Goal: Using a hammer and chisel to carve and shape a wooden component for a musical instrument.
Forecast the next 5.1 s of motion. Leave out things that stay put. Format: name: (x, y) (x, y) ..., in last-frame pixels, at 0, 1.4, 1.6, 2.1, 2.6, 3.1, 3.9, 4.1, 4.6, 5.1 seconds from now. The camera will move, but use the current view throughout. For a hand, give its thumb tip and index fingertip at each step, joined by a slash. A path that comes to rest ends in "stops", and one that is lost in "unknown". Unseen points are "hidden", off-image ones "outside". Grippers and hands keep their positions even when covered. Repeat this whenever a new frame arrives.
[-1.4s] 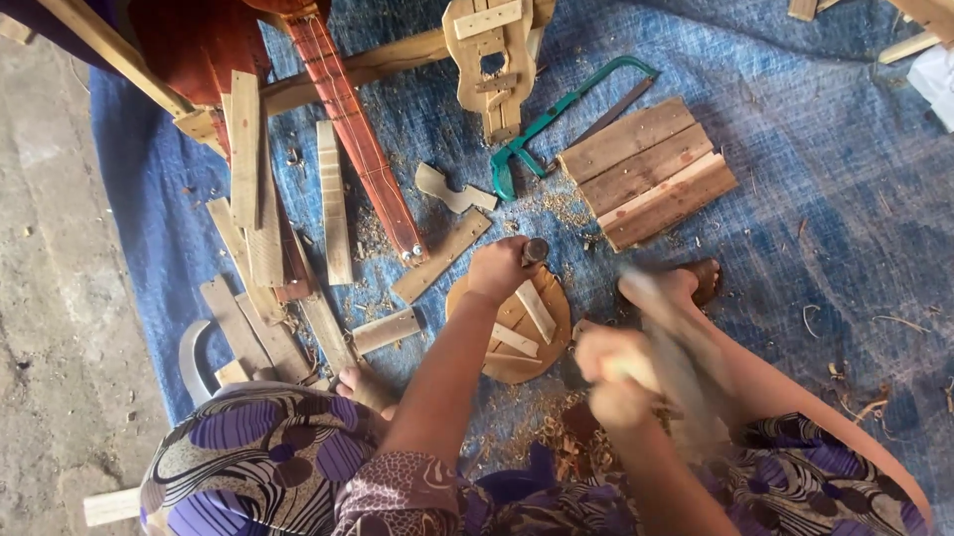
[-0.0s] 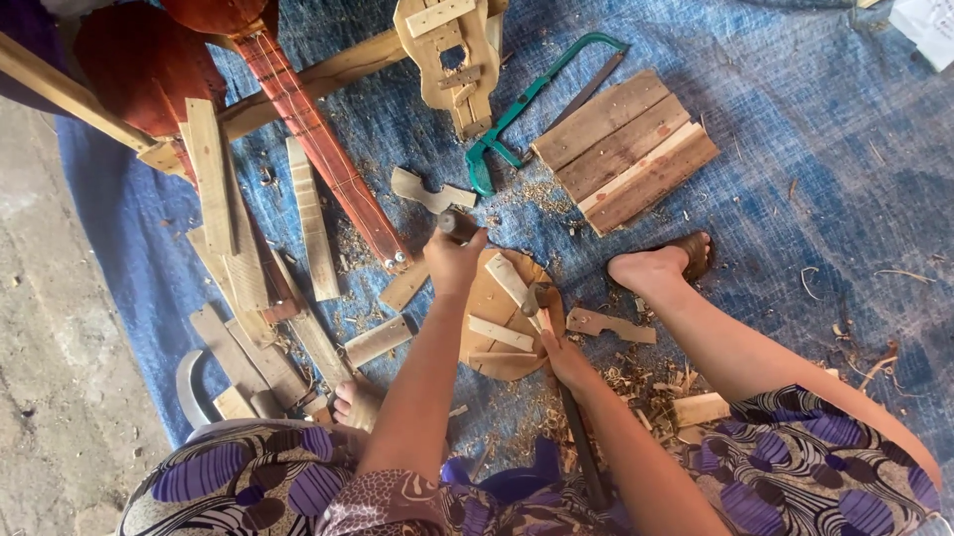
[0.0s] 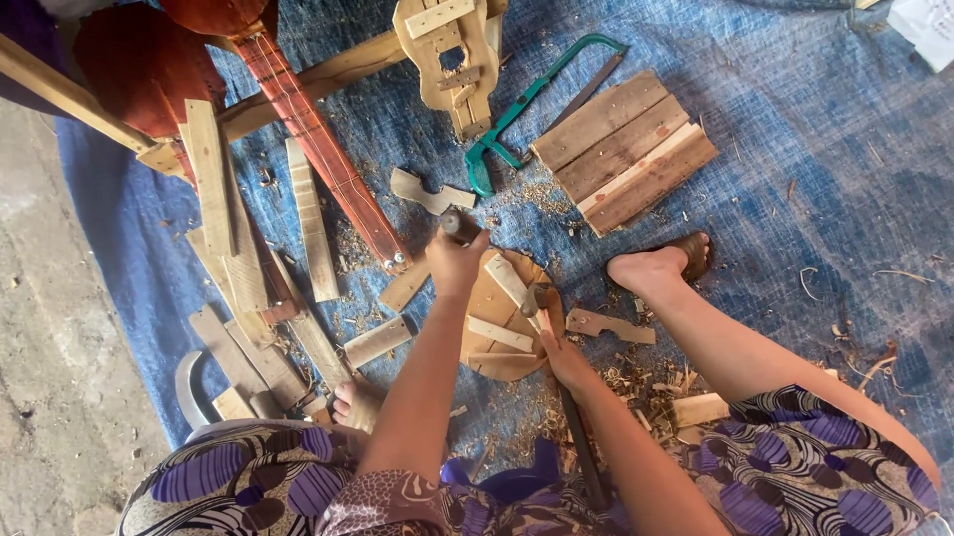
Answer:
claw hammer: (560, 372) (560, 376) (561, 376) (565, 364) (611, 336) (577, 344) (563, 373) stops
wooden-handled chisel: (464, 238) (497, 249) (498, 249) (507, 245) (515, 251) (507, 249) (459, 236) (466, 240) (482, 239) (499, 242)
left hand: (488, 233)/(469, 226) (520, 255)/(497, 236) (524, 256)/(501, 234) (524, 257)/(507, 234) (528, 263)/(515, 239) (525, 262)/(507, 241) (480, 234)/(460, 230) (490, 237)/(469, 234) (508, 240)/(478, 234) (522, 250)/(500, 227)
right hand: (545, 332)/(539, 359) (545, 333)/(539, 359) (544, 334)/(539, 361) (550, 324)/(540, 344) (589, 336)/(563, 368) (571, 325)/(546, 350) (550, 332)/(541, 355) stops

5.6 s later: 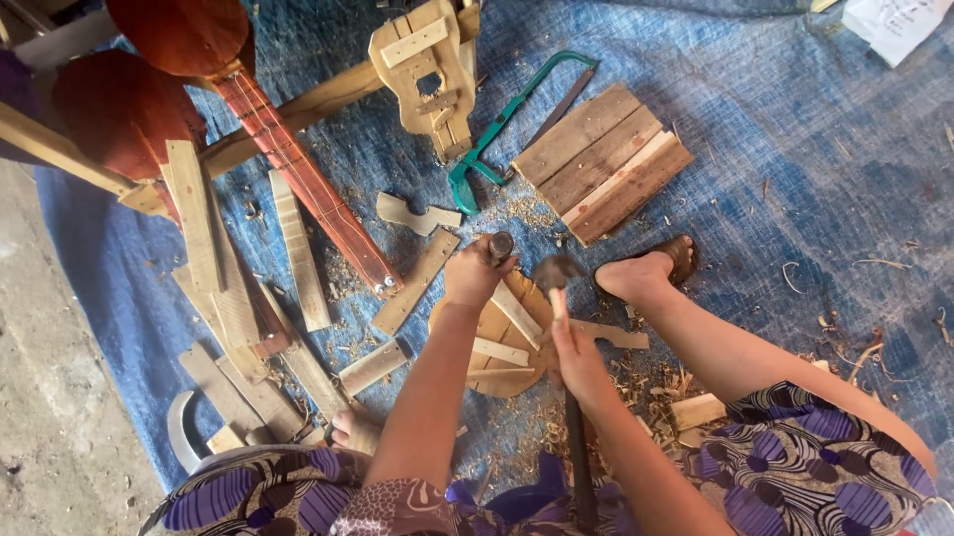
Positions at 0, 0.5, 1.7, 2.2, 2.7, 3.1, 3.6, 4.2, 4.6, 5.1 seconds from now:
claw hammer: (566, 354) (570, 341) (563, 370) (557, 374) (568, 361) (566, 359) (550, 350) (550, 350) (567, 343) (502, 393)
wooden-handled chisel: (496, 253) (505, 257) (531, 300) (525, 294) (407, 174) (362, 295) (255, 367) (256, 397) (302, 363) (375, 332)
left hand: (517, 261)/(496, 245) (526, 267)/(506, 247) (533, 300)/(520, 279) (535, 296)/(524, 266) (429, 197)/(408, 152) (359, 313)/(369, 268) (299, 383)/(268, 332) (298, 402)/(262, 355) (331, 374)/(293, 330) (380, 350)/(355, 309)
right hand: (557, 319)/(539, 343) (567, 317)/(545, 341) (543, 341)/(536, 370) (548, 340)/(538, 367) (562, 335)/(569, 342) (566, 338)/(580, 342) (477, 368)/(487, 360) (528, 342)/(539, 332) (582, 342)/(595, 323) (533, 360)/(539, 344)

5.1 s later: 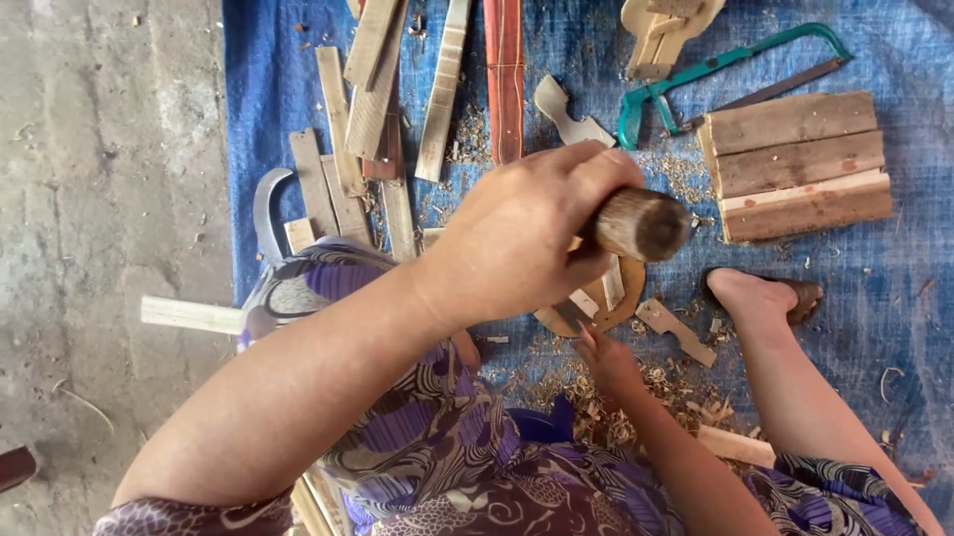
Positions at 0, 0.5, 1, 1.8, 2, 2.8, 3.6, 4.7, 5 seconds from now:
claw hammer: (593, 344) (588, 341) (589, 344) (646, 353) (628, 355) (647, 286) (668, 325) (691, 359) (691, 359)
wooden-handled chisel: (623, 223) (635, 246) (634, 253) (627, 260) (626, 262) (578, 249) (548, 232) (489, 235) (490, 219)
round wooden plate with braces: (596, 292) (596, 292) (596, 292) (596, 292) (596, 292) (596, 292) (596, 292) (610, 282) (688, 291)
left hand: (601, 245)/(632, 188) (600, 261)/(639, 206) (596, 263)/(636, 213) (596, 268)/(641, 219) (604, 271)/(643, 226) (553, 263)/(587, 204) (529, 257)/(562, 189) (513, 261)/(511, 212) (512, 246)/(501, 192)
right hand: (601, 328)/(613, 317) (582, 349)/(586, 327) (575, 343)/(583, 327) (621, 347)/(623, 345) (608, 339)/(620, 344) (637, 261)/(637, 261) (632, 317)/(640, 329) (618, 281)/(614, 293) (655, 257)/(663, 253)

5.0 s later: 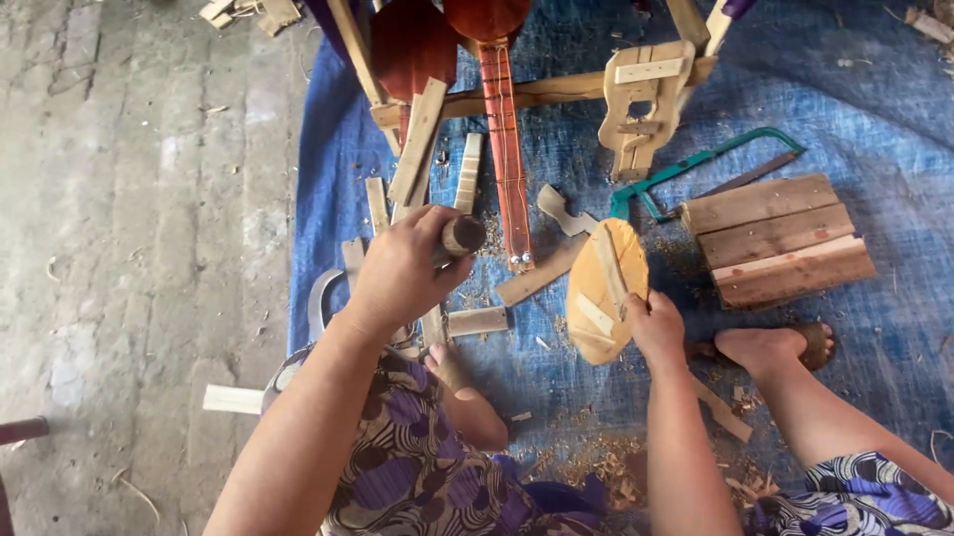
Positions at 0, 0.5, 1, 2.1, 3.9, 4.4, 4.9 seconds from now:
wooden-handled chisel: (453, 241) (306, 210) (356, 329) (398, 322) stops
round wooden plate with braces: (607, 290) (566, 286) (514, 255) (527, 263) (609, 311) (603, 340) (648, 365)
long-handled curved knife: (319, 320) (319, 320) (319, 320) (325, 397) hidden (294, 277) (482, 297)
left hand: (469, 259)/(458, 220) (349, 225)/(321, 183) (363, 306)/(350, 308) (386, 340)/(384, 325) unknown
right hand: (625, 299)/(635, 299) (598, 298)/(614, 298) (594, 296)/(606, 300) (568, 316)/(582, 327) (545, 346)/(567, 317) (560, 351)/(543, 316) (542, 353)/(556, 354)

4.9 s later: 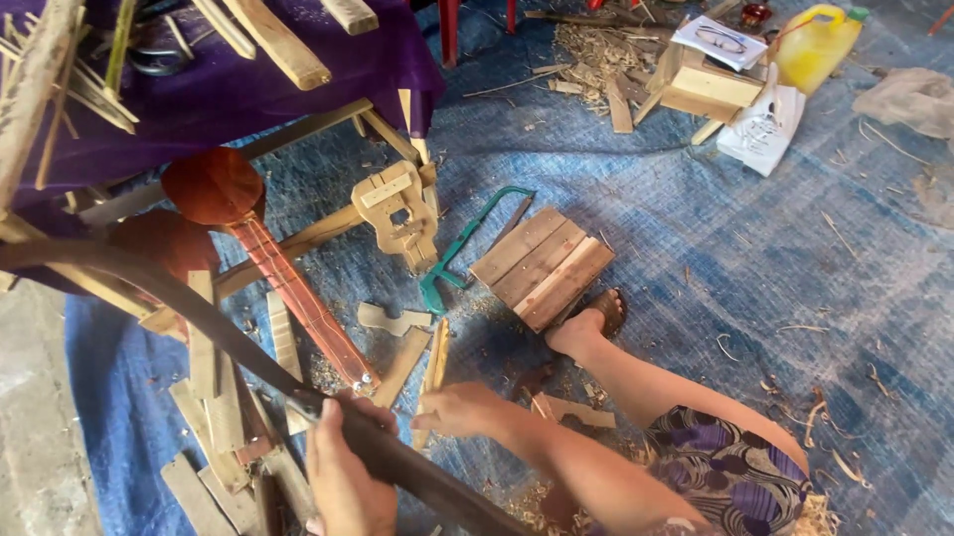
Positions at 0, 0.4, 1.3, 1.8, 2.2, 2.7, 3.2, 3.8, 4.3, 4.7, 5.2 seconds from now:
round wooden plate with braces: (432, 380) (432, 383) (442, 386) (421, 386) (408, 395) (423, 379) (422, 369) (414, 374) (429, 359) stops
long-handled curved knife: (306, 399) (363, 377) (438, 373) (499, 369) (485, 384) (469, 385) (463, 388) (502, 396) (515, 384) (510, 411) (502, 402)
left hand: (329, 407)/(343, 392) (390, 386)/(391, 393) (440, 424)/(431, 395) (415, 397)/(401, 380) (413, 383)/(409, 370) (426, 383)/(418, 376) (430, 375)/(426, 374) (421, 371)/(423, 367) (422, 344)/(427, 349) (422, 337)/(426, 341) (429, 336)/(430, 343)
right hand: (415, 423)/(433, 418) (423, 412)/(427, 433) (450, 410)/(446, 406) (508, 410)/(479, 363) (495, 428)/(466, 410) (471, 414)/(470, 404) (465, 405)/(460, 403) (499, 408)/(492, 417) (508, 406)/(505, 410) (508, 423)/(515, 423) (498, 413)/(499, 418)

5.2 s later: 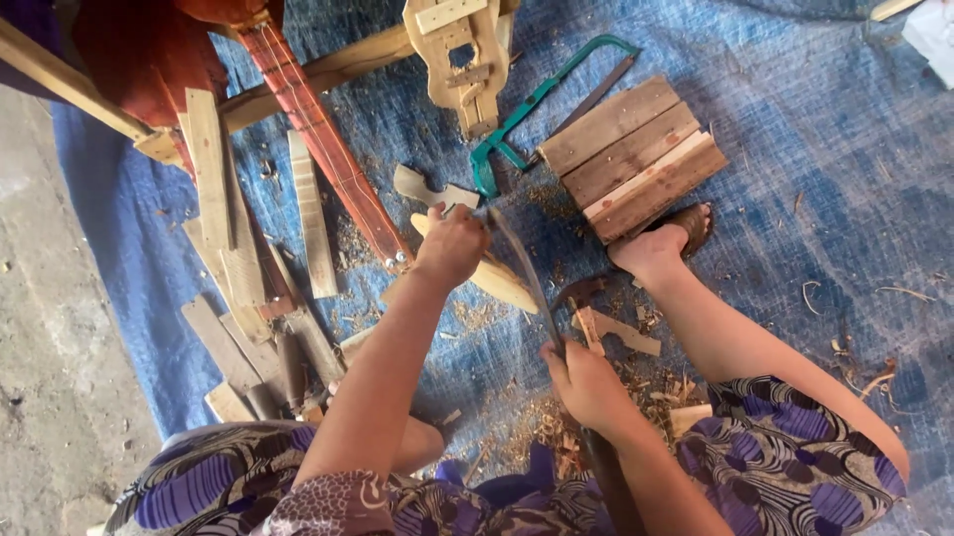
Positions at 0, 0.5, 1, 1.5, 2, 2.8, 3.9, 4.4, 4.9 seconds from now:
long-handled curved knife: (558, 342) (574, 334) (565, 335) (563, 331) (552, 340) (579, 341) (556, 357) (567, 343) (559, 353)
right hand: (549, 350)/(546, 350) (565, 346)/(556, 352) (558, 348)/(551, 346) (559, 350)/(552, 355) (551, 355)/(553, 360) (560, 356)/(556, 355) (545, 361)/(557, 373) (553, 351)/(543, 355) (551, 365)/(549, 369)

